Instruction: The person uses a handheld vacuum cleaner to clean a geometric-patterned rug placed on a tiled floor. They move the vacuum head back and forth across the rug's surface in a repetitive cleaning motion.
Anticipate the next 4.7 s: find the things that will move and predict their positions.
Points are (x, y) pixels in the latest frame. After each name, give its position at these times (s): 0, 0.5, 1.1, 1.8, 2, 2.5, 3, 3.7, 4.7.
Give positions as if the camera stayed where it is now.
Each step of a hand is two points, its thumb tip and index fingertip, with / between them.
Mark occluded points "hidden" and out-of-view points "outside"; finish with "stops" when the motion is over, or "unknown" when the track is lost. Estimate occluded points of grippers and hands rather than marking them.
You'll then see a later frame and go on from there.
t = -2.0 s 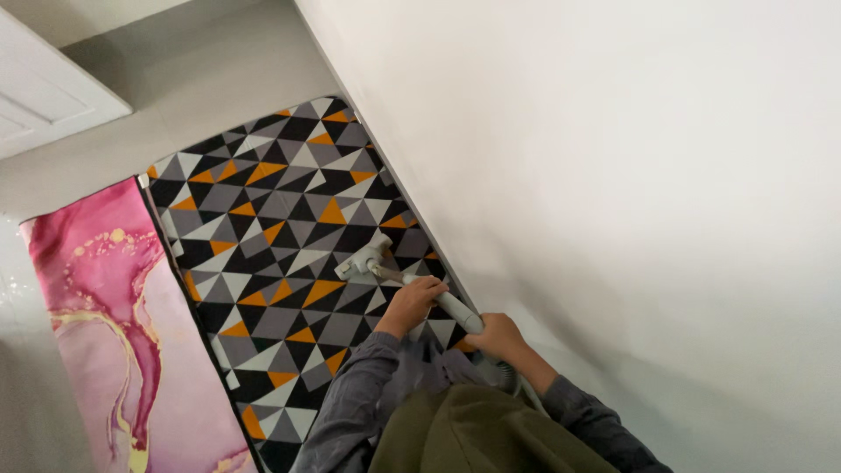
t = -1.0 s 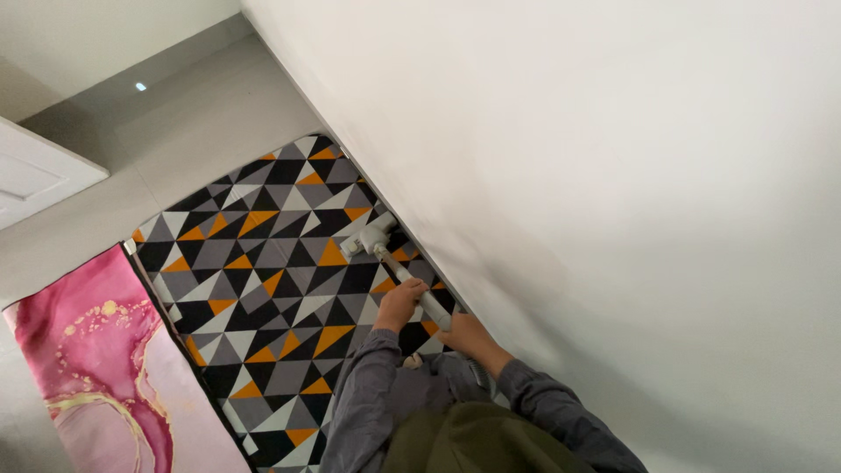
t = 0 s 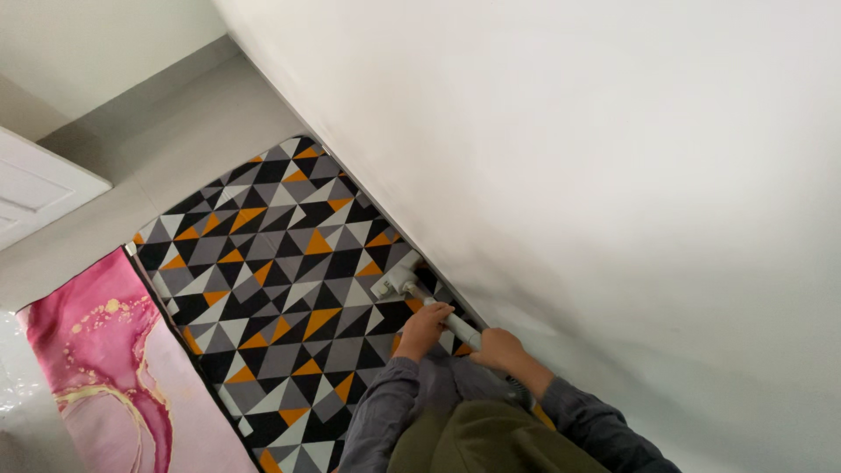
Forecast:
grey vacuum cleaner wand with floor head: (427, 301) (412, 278) (404, 254) (436, 297) (443, 306) (452, 324) (411, 292) (360, 290) (433, 362)
left hand: (444, 325)/(451, 308) (435, 300)/(443, 291) (422, 277)/(433, 266) (457, 323)/(469, 306) (466, 332)/(477, 316) (475, 347)/(485, 331) (442, 319)/(451, 306) (381, 312)/(390, 299) (470, 382)/(473, 367)
right hand: (475, 360)/(488, 350) (465, 343)/(477, 334) (448, 314)/(459, 307) (490, 360)/(504, 351) (503, 369)/(519, 361) (506, 386)/(513, 368) (471, 359)/(478, 344) (407, 342)/(418, 328) (500, 412)/(511, 398)

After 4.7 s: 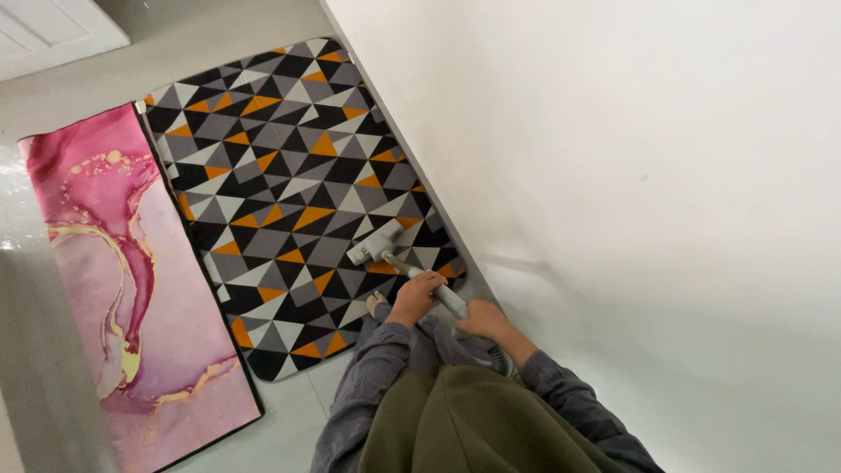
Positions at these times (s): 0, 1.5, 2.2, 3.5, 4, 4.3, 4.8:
grey vacuum cleaner wand with floor head: (410, 272) (282, 209) (335, 286) (386, 331) (321, 271) (280, 231) (273, 240)
left hand: (438, 296)/(444, 283) (297, 232)/(306, 218) (358, 314)/(366, 295) (419, 349)/(427, 335) (351, 293)/(360, 280) (301, 251)/(310, 239) (286, 261)/(298, 247)
right hand: (458, 326)/(471, 318) (322, 264)/(336, 253) (384, 339)/(397, 324) (458, 373)/(469, 359) (390, 319)/(402, 311) (342, 276)/(353, 265) (330, 283)/(343, 272)

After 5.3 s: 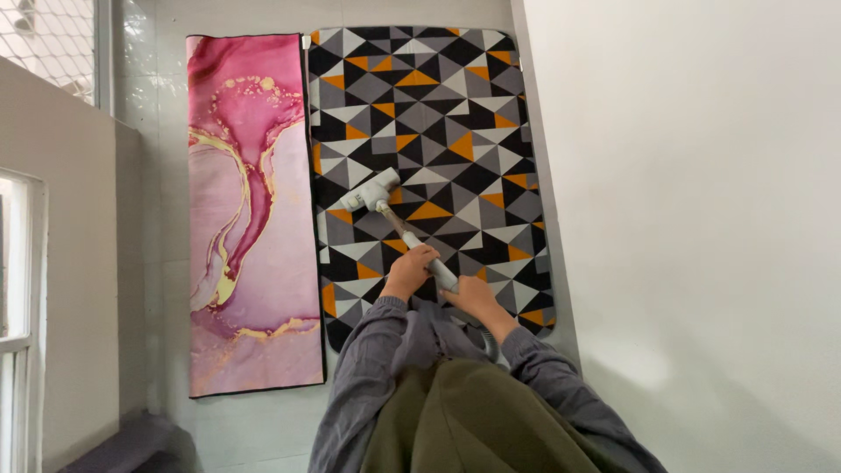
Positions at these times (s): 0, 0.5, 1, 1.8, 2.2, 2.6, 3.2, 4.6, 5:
grey vacuum cleaner wand with floor head: (407, 236) (441, 280) (479, 296) (492, 287) (455, 234) (416, 192) (409, 218) (503, 320) (489, 328)
left hand: (430, 273)/(437, 256) (463, 313)/(473, 296) (509, 326)/(515, 307) (531, 317)/(537, 302) (490, 265)/(498, 249) (437, 221)/(445, 208) (429, 245)/(436, 230) (533, 349)/(544, 332) (516, 353)/(524, 338)
right hand: (441, 294)/(460, 292) (485, 335)/(499, 327) (531, 344)/(540, 335) (558, 339)/(565, 331) (510, 289)/(525, 284) (454, 245)/(470, 246) (450, 271)/(463, 266) (564, 368)/(570, 350) (551, 379)/(561, 368)

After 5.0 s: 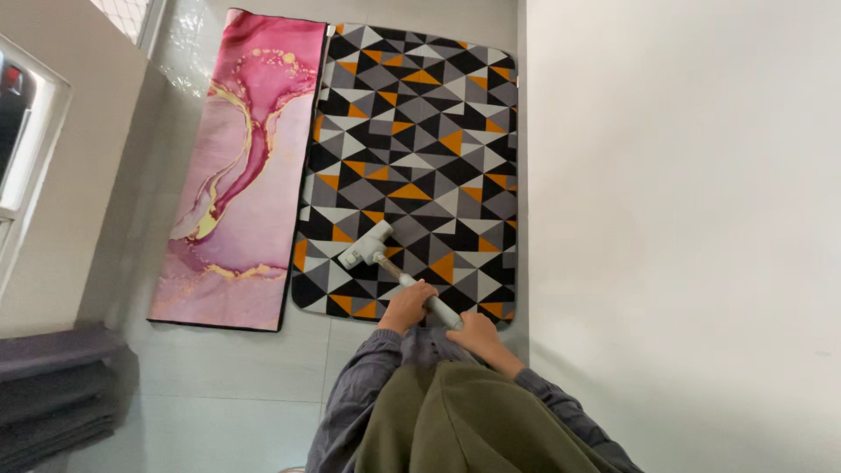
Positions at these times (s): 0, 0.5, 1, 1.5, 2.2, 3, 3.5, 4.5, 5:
grey vacuum cleaner wand with floor head: (403, 279) (332, 272) (338, 265) (363, 261) (357, 264) (325, 267) (371, 280) (406, 227) (412, 217)
left hand: (422, 306)/(433, 294) (353, 302)/(362, 287) (352, 296)/(364, 282) (384, 290)/(392, 273) (377, 293)/(385, 274) (350, 295)/(352, 277) (401, 307)/(406, 288) (420, 262)/(436, 246) (417, 247)/(433, 235)
right hand: (448, 335)/(462, 329) (379, 336)/(392, 318) (379, 324)/(398, 318) (407, 315)/(425, 309) (406, 321)/(417, 309) (376, 320)/(387, 306) (425, 331)/(431, 314) (437, 290)/(450, 281) (425, 272)/(441, 277)

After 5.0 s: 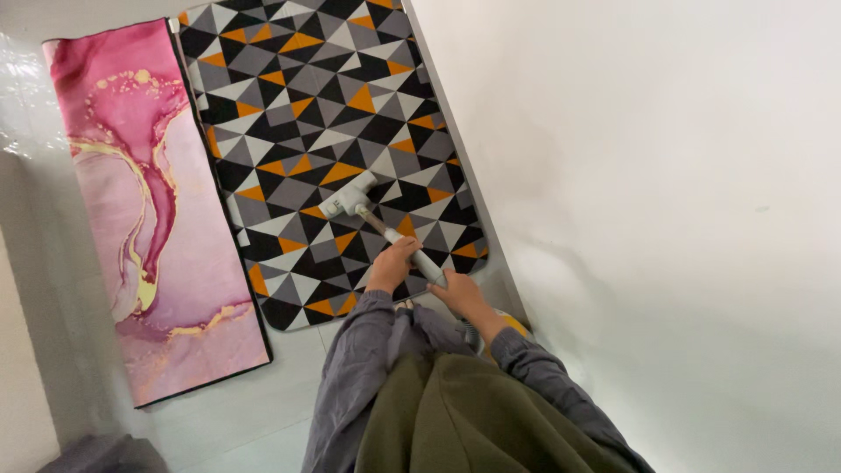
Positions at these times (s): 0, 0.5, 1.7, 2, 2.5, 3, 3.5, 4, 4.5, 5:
grey vacuum cleaner wand with floor head: (389, 234) (396, 269) (492, 303) (493, 264) (490, 204) (488, 221) (502, 250) (517, 270) (524, 256) (527, 277)
left hand: (408, 263)/(419, 245) (413, 299)/(423, 279) (514, 323)/(528, 309) (512, 291)/(528, 279) (498, 232)/(513, 228) (496, 249)/(509, 243) (512, 282)/(526, 273) (531, 310)/(549, 293) (539, 294)/(554, 282) (546, 319)/(563, 303)
right hand: (427, 286)/(443, 280) (433, 322)/(448, 315) (541, 357)/(553, 347) (535, 328)/(551, 324) (503, 270)/(519, 266) (500, 283)/(515, 286) (521, 314)/(537, 315) (539, 338)/(557, 337) (550, 334)/(559, 329) (558, 348)/(571, 346)

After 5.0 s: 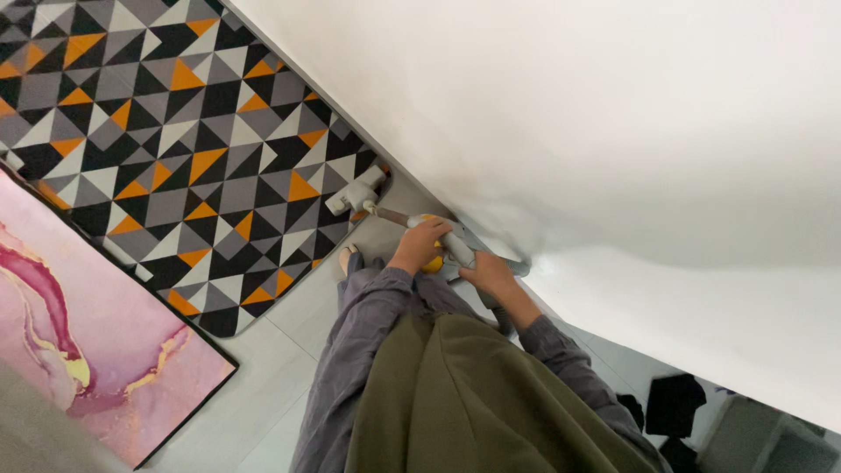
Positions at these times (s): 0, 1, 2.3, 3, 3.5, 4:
grey vacuum cleaner wand with floor head: (409, 221) (246, 300) (265, 322) (247, 281) (297, 281) (301, 286)
left hand: (441, 251)/(449, 230) (297, 306)/(291, 295) (314, 313)/(303, 296) (291, 291)/(292, 275) (342, 282)/(337, 265) (335, 287)/(332, 269)
right hand: (460, 272)/(473, 263) (327, 332)/(337, 312) (330, 332)/(338, 309) (317, 308)/(320, 281) (366, 298)/(364, 268) (368, 304)/(362, 274)

